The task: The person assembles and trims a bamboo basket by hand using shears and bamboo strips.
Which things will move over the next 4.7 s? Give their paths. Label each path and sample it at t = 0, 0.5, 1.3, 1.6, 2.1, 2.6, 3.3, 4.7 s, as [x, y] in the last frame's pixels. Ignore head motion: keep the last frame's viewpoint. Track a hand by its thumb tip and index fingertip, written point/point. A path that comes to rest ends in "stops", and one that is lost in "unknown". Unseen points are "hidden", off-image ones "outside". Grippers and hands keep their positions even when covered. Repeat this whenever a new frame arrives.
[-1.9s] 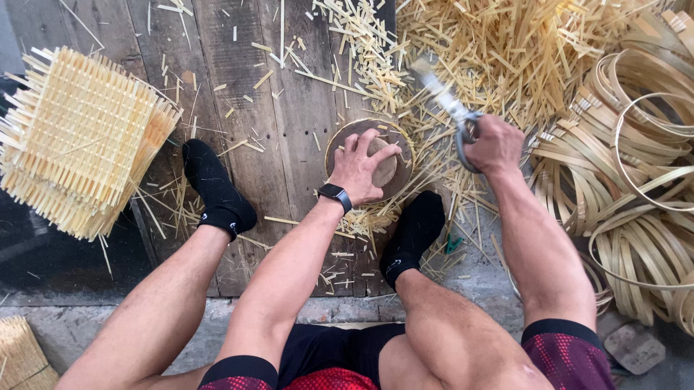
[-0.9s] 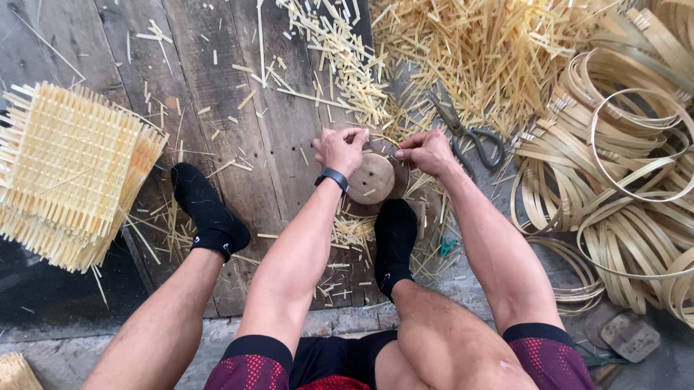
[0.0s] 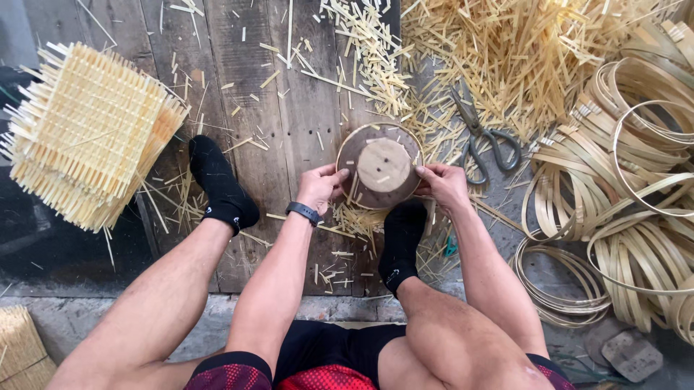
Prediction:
round wooden mold: [381, 165] [374, 156] [368, 157] [359, 162] [361, 162] [349, 164] [425, 150] [356, 151]
round woven bamboo basket: [381, 167] [373, 159] [366, 159] [358, 164] [358, 167] [329, 164] [313, 161] hidden
left hand: [344, 171]/[340, 164] [335, 176]/[336, 171] [357, 193]/[357, 194] [324, 186]/[315, 178] [330, 177]/[320, 161] [315, 168]/[318, 153] [286, 160]/[288, 164] [128, 144]/[113, 129]
right hand: [416, 163]/[412, 166] [409, 175]/[409, 169] [397, 177]/[392, 174] [398, 167]/[408, 151] [396, 160]/[401, 151] [340, 186]/[374, 132] [448, 166]/[430, 142] [406, 181]/[398, 181]

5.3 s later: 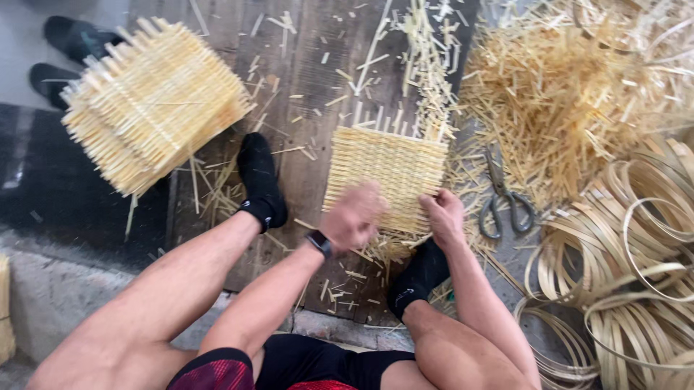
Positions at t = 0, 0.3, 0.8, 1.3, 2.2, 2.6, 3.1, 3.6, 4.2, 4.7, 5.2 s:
woven bamboo mat: [386, 177] [379, 176] [402, 192] stops
thin bamboo hoop: [661, 249] [661, 249] outside [563, 248] [459, 334] [461, 259] [451, 251] [411, 194] [402, 179] stops
left hand: [370, 219]/[384, 204] [340, 175]/[334, 165] [324, 167]/[299, 145] [472, 206]/[480, 202] [437, 196]/[422, 242] [380, 164]/[397, 181] [384, 156]/[391, 180] [348, 141]/[362, 151] [359, 167]/[355, 161] [356, 165]/[353, 161] [355, 174]/[351, 168]
right hand: [422, 196]/[424, 191] [416, 196]/[418, 190] [615, 252]/[651, 252] [479, 250]/[494, 248] [434, 249]/[433, 239] [532, 212]/[504, 209] [524, 180]/[493, 202] [463, 176]/[463, 170] [441, 180]/[446, 175] stops

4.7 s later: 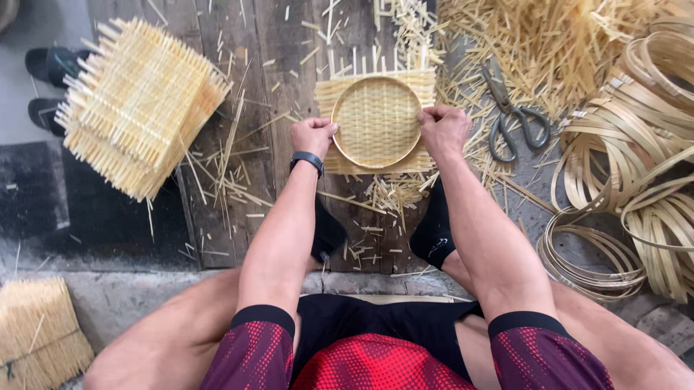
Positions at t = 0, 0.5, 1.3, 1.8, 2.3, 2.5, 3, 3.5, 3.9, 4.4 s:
metal shears: [509, 109] [509, 109] [509, 109] [509, 109] [509, 109] [509, 109] [509, 109] [509, 109] [511, 134] [504, 163]
woven bamboo mat: [376, 122] [376, 122] [383, 114] [382, 113] [383, 115] [376, 124] [372, 137] [366, 131] [376, 147] [381, 148]
thin bamboo hoop: [376, 122] [378, 127] [384, 127] [382, 122] [382, 123] [375, 129] [372, 138] [366, 133] hidden hidden
left hand: [335, 124]/[331, 120] [336, 133]/[331, 128] [363, 87]/[364, 84] [376, 87]/[378, 80] [372, 87]/[376, 80] [369, 85]/[375, 80] [370, 82]/[367, 87] [374, 131]/[357, 102] [359, 198]/[366, 183] [404, 155]/[392, 118]
right hand: [423, 113]/[427, 109] [425, 115]/[427, 113] [352, 167]/[356, 124] [353, 163]/[352, 128] [350, 160]/[348, 124] [377, 113]/[372, 86] [383, 89]/[383, 91] [522, 137]/[522, 144] [502, 170]/[520, 154] [500, 184]/[512, 170]

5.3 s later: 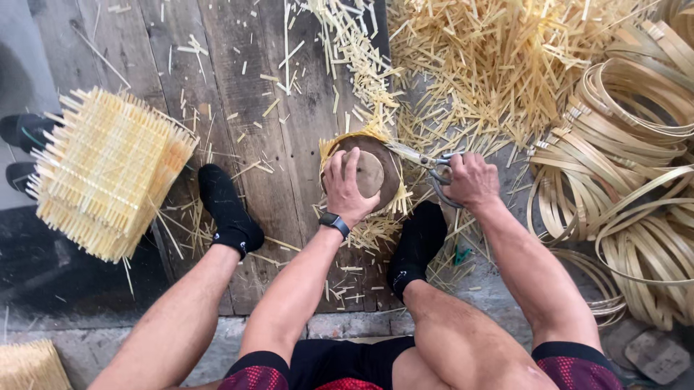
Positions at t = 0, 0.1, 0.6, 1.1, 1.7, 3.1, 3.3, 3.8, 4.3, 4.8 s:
metal shears: [427, 164] [419, 161] [414, 160] [425, 163] [428, 162] [416, 156] [422, 154] [427, 156] [427, 171] [418, 152]
left hand: [377, 194]/[357, 149] [379, 197]/[363, 150] [359, 207]/[380, 163] [381, 198]/[370, 150] [394, 197]/[363, 148] [373, 211]/[391, 170] [378, 205]/[383, 156] [389, 190]/[371, 146] [377, 210]/[391, 172] [359, 211]/[389, 176]
right hand: [447, 170]/[456, 165] [427, 169]/[450, 150] [428, 172]/[445, 160] [442, 173]/[455, 162] [446, 173]/[458, 166] [428, 170]/[451, 152] [443, 167]/[455, 161] [447, 167]/[457, 167] [446, 188]/[452, 173] [428, 172]/[447, 153]

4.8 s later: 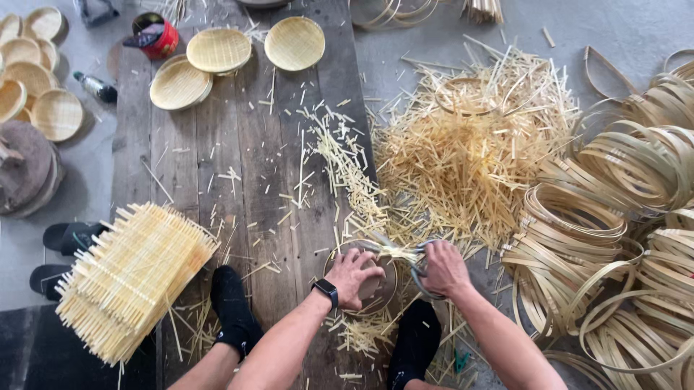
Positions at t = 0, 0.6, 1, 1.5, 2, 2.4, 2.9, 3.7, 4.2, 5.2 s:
metal shears: [410, 255] [442, 249] [446, 241] stops
round wooden mold: [363, 281] [355, 278] [360, 282] [360, 282] [357, 278] [354, 271] [374, 265] [389, 263] [373, 266] [366, 268]
woven bamboo mat: [363, 281] [358, 275] [370, 282] [365, 276] [364, 275] [354, 270] [356, 260] [368, 257] [366, 259] [297, 58]
left hand: [357, 306]/[381, 271] [364, 238]/[358, 231] [377, 248]/[371, 245] [336, 247]/[333, 249] [330, 264]/[326, 262] [345, 297]/[349, 294] [358, 281]/[350, 263] [378, 243]/[377, 240] [356, 258]/[356, 248] [347, 262]/[345, 262]
right hand: [416, 268]/[429, 250] [446, 271]/[463, 253] [392, 274]/[393, 279] [390, 282]/[394, 284] [392, 275]/[392, 279] [387, 279]/[386, 281] [372, 270]/[389, 259] [367, 279]/[389, 258] [374, 283]/[386, 267] [402, 257]/[374, 262]

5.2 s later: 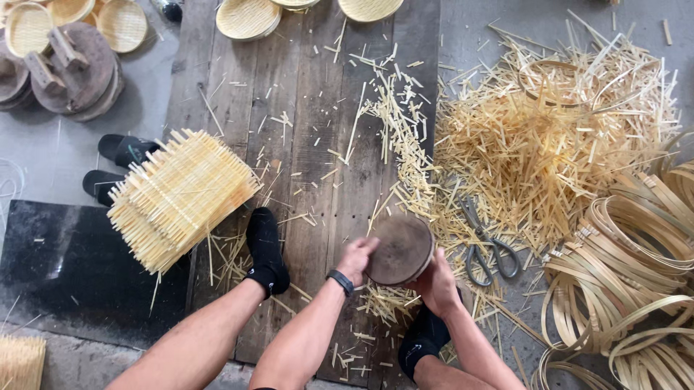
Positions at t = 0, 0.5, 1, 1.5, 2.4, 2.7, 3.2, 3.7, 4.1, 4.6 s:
round wooden mold: [399, 250] [377, 237] [377, 237] [377, 237] hidden hidden hidden hidden hidden hidden
woven bamboo mat: [186, 190] [183, 187] [227, 163] [235, 140] [383, 241] [384, 241] [371, 240] [378, 244] stops
thin bamboo hoop: [685, 372] [685, 372] [685, 372] [685, 372] [685, 372] [685, 372] [685, 372] outside outside [471, 282]
left hand: [378, 239]/[374, 238] [205, 210]/[196, 201] [221, 184]/[225, 187] [243, 184]/[246, 172] [351, 247]/[344, 239] [380, 277]/[364, 284] [368, 278]/[369, 279] [405, 314]/[404, 320] [484, 319]/[488, 302] [468, 296]/[479, 286]
right hand: [442, 249]/[409, 247] [413, 264]/[404, 264] [416, 267]/[409, 268] [423, 268]/[414, 268] [414, 252]/[420, 247] [416, 252]/[420, 247] [469, 262]/[485, 256] outside outside [479, 349]/[511, 314]

